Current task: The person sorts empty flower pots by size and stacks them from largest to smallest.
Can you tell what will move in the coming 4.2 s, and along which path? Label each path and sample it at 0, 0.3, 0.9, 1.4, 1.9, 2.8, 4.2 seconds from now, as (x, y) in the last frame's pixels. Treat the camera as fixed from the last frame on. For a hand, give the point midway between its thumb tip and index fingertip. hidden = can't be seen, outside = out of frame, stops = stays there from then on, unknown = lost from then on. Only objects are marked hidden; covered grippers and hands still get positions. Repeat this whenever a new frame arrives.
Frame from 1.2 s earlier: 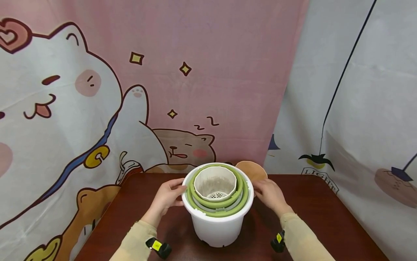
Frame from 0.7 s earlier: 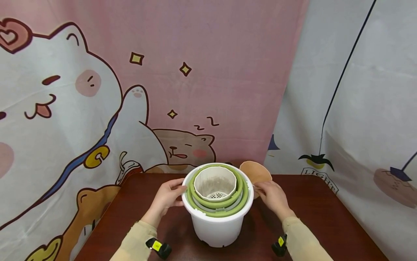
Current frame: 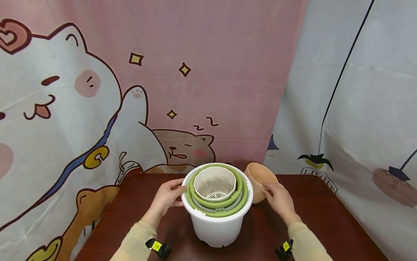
peach plastic flower pot: (260, 183) (262, 184) (265, 186) (269, 180) (270, 171) (263, 148) (220, 165)
right hand: (267, 189) (270, 190) (275, 191) (281, 187) (284, 180) (279, 162) (238, 178)

